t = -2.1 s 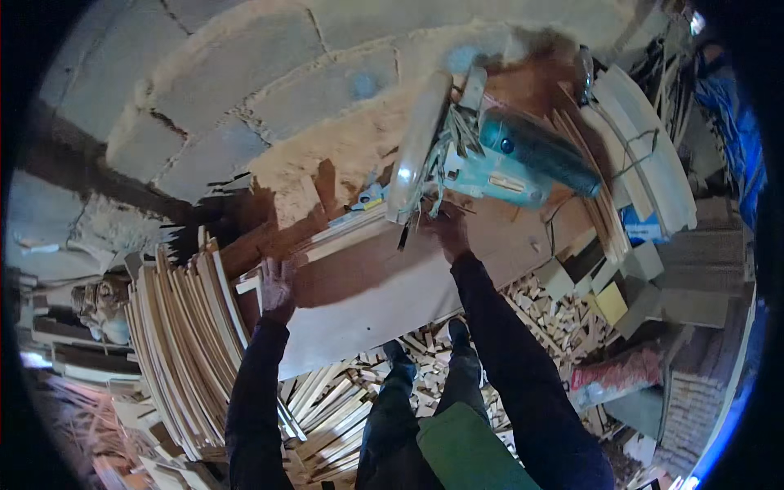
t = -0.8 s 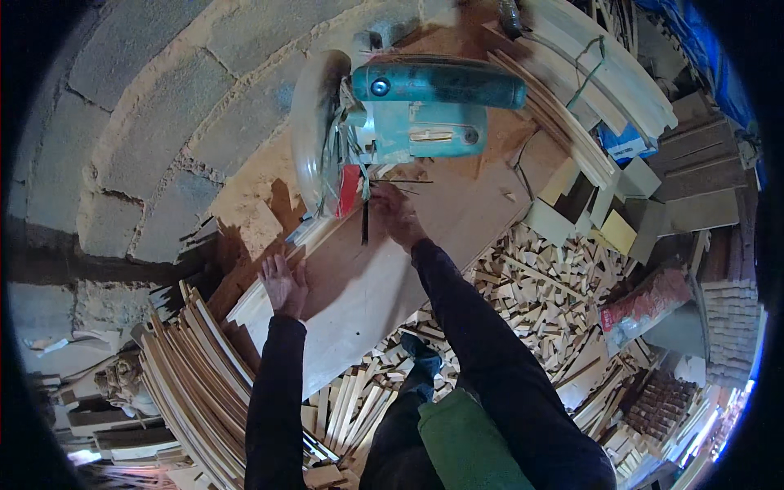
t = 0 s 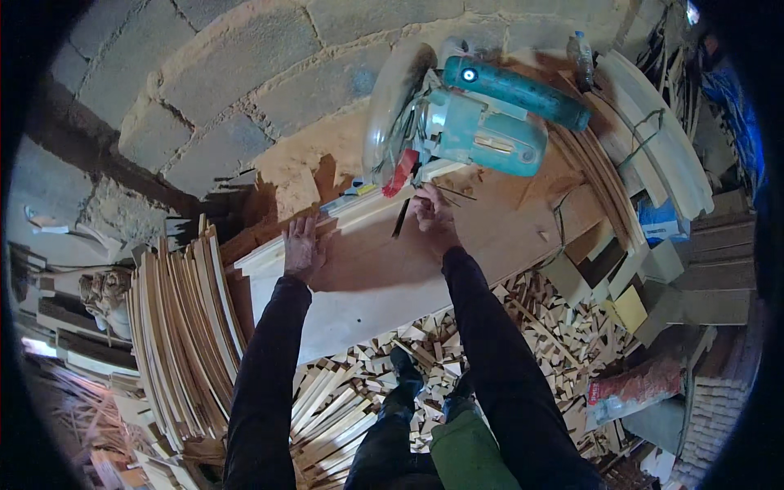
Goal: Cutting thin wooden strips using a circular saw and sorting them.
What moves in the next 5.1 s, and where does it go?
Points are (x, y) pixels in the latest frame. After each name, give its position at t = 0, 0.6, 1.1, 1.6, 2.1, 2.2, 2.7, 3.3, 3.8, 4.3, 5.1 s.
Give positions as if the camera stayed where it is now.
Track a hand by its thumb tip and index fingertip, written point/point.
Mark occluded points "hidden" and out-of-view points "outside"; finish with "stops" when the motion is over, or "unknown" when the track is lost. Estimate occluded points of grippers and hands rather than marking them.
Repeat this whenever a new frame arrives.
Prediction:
teal circular miter saw: (466, 120) (466, 120) (466, 120) (466, 120) (464, 119) (469, 120) (467, 122) (463, 121) (461, 123) (456, 145) (461, 176)
pair of thin wooden strips: (349, 217) (351, 217) (350, 220) (345, 227) (339, 224) (338, 228) (340, 233) (341, 226) (336, 223) stops
left hand: (329, 234)/(315, 213) (335, 235)/(318, 213) (337, 232)/(320, 218) (340, 232)/(323, 217) (355, 227)/(333, 197) (356, 223)/(334, 194) (357, 225)/(342, 196) stops
right hand: (420, 206)/(423, 184) (422, 204)/(422, 189) (420, 204)/(420, 189) (494, 223)/(497, 203) (490, 82)/(507, 52) (489, 86)/(507, 65) (467, 75)/(478, 66) (455, 78)/(469, 62) (458, 88)/(467, 66) (443, 152)/(471, 114) (424, 223)/(474, 200)

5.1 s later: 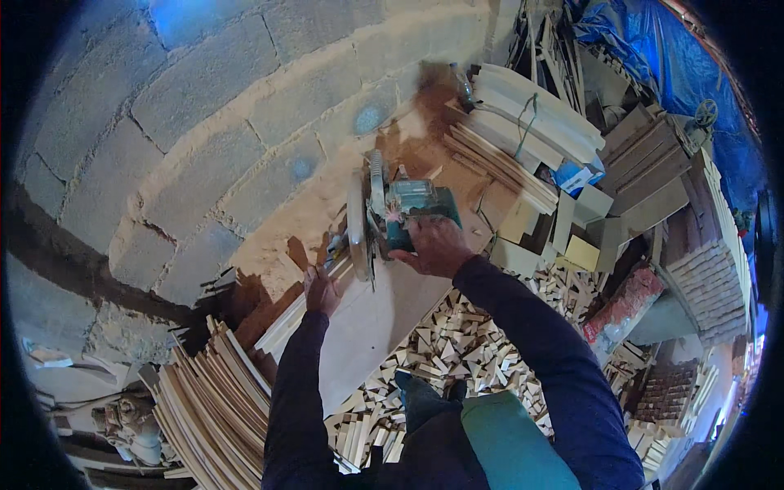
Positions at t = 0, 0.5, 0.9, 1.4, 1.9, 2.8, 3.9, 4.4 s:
teal circular miter saw: (402, 218) (394, 199) (391, 190) stops
pair of thin wooden strips: (321, 289) (320, 291) (318, 296) (318, 293) (320, 294) (317, 298) (478, 281) (511, 158)
left hand: (335, 280)/(320, 264) (336, 281)/(319, 265) (333, 282)/(319, 264) (337, 283)/(321, 265) (341, 291)/(317, 276) (275, 357)/(269, 356) (431, 366)/(429, 356) (518, 310)/(509, 294)
right hand: (394, 256)/(418, 230) (398, 222)/(393, 181) (419, 182)/(400, 163) (420, 179)/(400, 161) (428, 178)/(403, 158) (428, 179)/(400, 159) (456, 341)/(446, 332) (546, 202)/(545, 196)

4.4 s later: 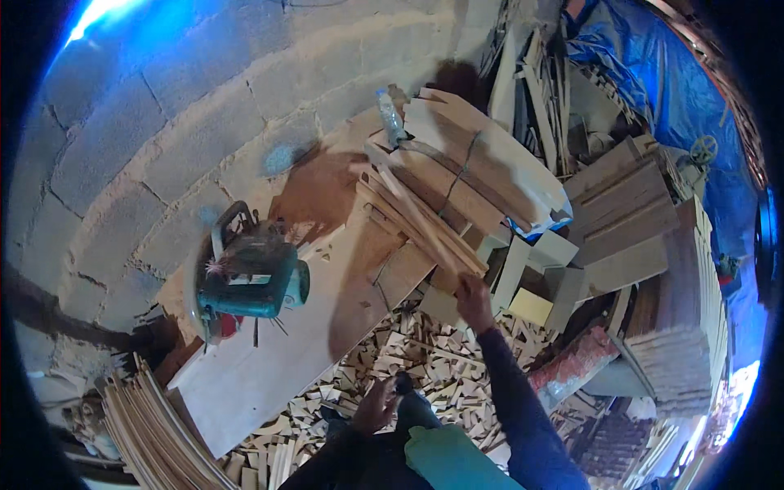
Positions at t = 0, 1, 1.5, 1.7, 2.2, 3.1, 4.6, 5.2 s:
thin wooden strip: hidden hidden (144, 455) (143, 456) (142, 453) (168, 390) (156, 421) (155, 408)
thin wooden strip: hidden hidden (146, 453) (145, 454) (144, 452) (172, 387) (183, 393) (178, 391)
left hand: (401, 401)/(395, 381) (224, 470)/(218, 468) (163, 467)/(158, 468) (168, 468)/(162, 468) (168, 468)/(167, 469) (221, 459)/(221, 455) (172, 448)/(174, 427) (185, 449)/(186, 428)
right hand: (459, 282)/(461, 274) (455, 305)/(457, 293) (349, 414)/(348, 408) (330, 429)/(330, 423) (320, 425)/(317, 420) (156, 379)/(159, 377) (157, 369)/(151, 373) (162, 374)/(159, 376)

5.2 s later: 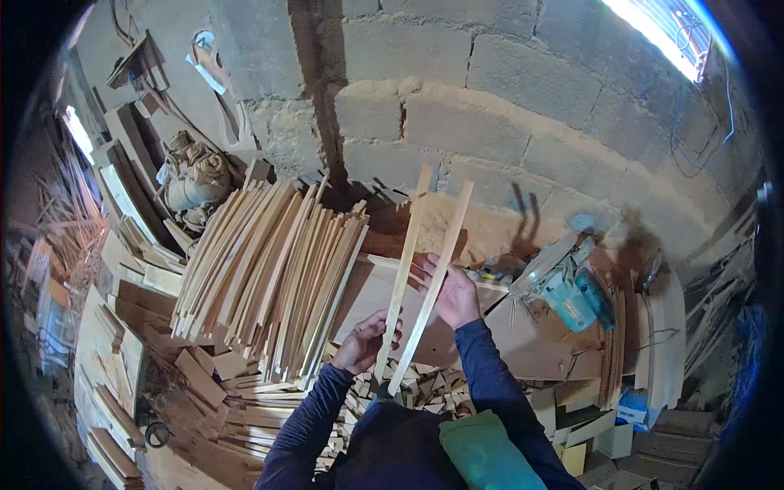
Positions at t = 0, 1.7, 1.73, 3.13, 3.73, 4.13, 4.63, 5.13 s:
thin wooden strip: (403, 272) (373, 279) (373, 280) (358, 285) (387, 278) (404, 285) (403, 289) (412, 271)
thin wooden strip: (435, 284) (448, 273) (448, 273) (446, 293) (440, 292) (441, 291) (438, 292) (435, 286)
left hand: (384, 325)/(400, 312) (356, 322)/(375, 320) (356, 322)/(376, 320) (352, 316)/(370, 306) (385, 322)/(390, 306) (390, 309)/(399, 305) stops
right hand: (453, 263)/(431, 257) (475, 254)/(447, 243) (465, 255)/(445, 250) (467, 245)/(445, 244) (461, 247)/(439, 251) (463, 247)/(440, 250) (458, 247)/(435, 251) (456, 251)/(431, 254)

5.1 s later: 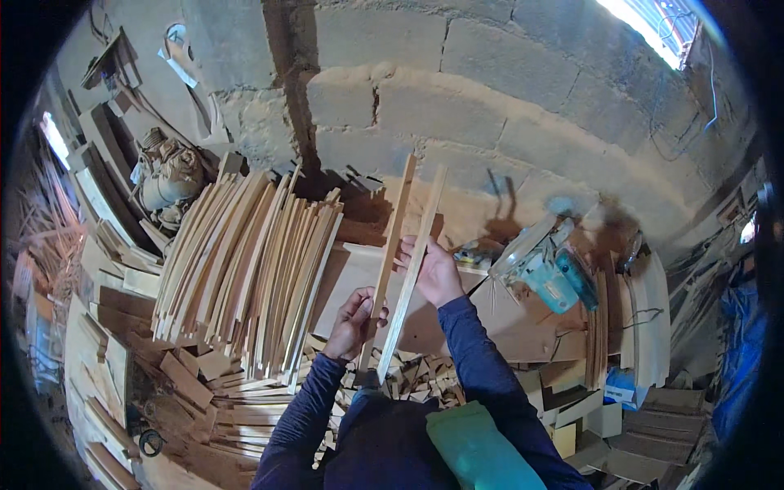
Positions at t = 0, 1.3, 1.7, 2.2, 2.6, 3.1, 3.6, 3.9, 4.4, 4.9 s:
thin wooden strip: (388, 257) (378, 263) (389, 298) (408, 327) (419, 328) (418, 316) (427, 269) (424, 270) (425, 267) (412, 265)
thin wooden strip: (413, 272) (382, 263) (389, 300) (407, 330) (418, 331) (417, 319) (426, 272) (423, 273) (424, 270) (412, 269)
left hand: (370, 301)/(378, 294) (387, 292)/(392, 280) (391, 320)/(386, 304) (401, 336)/(411, 326) (402, 330)/(411, 321) (415, 319)/(421, 311) (417, 276)/(419, 265) (415, 274)/(414, 262) (412, 270)/(407, 254) (346, 279)/(331, 258)
right hand: (432, 235)/(407, 239) (419, 344)/(414, 338) (449, 356)/(450, 350) (473, 364)/(477, 353) (489, 357)/(491, 351) (486, 327)/(488, 324) (479, 289)/(481, 287) (482, 281)/(486, 279) (480, 280)/(484, 276) (480, 284)/(484, 284)

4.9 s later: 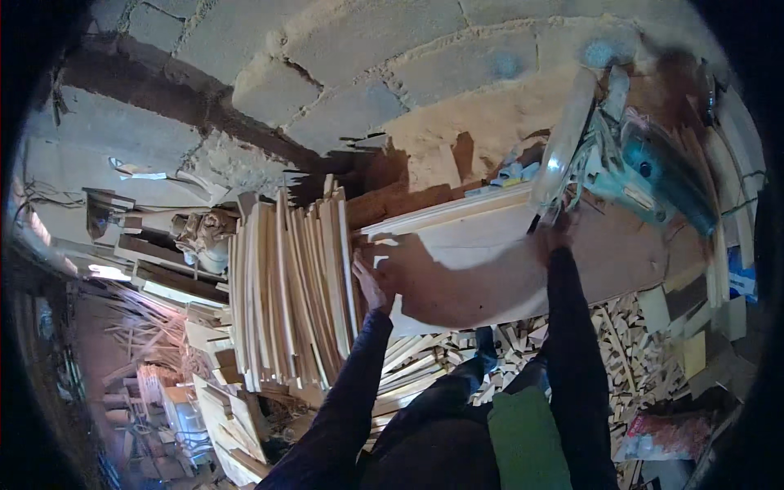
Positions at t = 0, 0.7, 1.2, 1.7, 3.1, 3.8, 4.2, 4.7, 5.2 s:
left hand: (386, 265)/(359, 250) (380, 243)/(350, 237) (374, 247)/(357, 238) (382, 250)/(366, 237) (484, 220)/(473, 181) (486, 218)/(474, 182) (486, 218)/(478, 193) (485, 213)/(471, 190) (488, 209)/(473, 181)
right hand: (550, 198)/(555, 196) (546, 198)/(551, 189) (543, 199)/(547, 193) (549, 200)/(552, 191) (552, 200)/(553, 191) (553, 199)/(555, 199) (554, 199)/(552, 195) (549, 204)/(550, 197) (704, 240)/(722, 220)

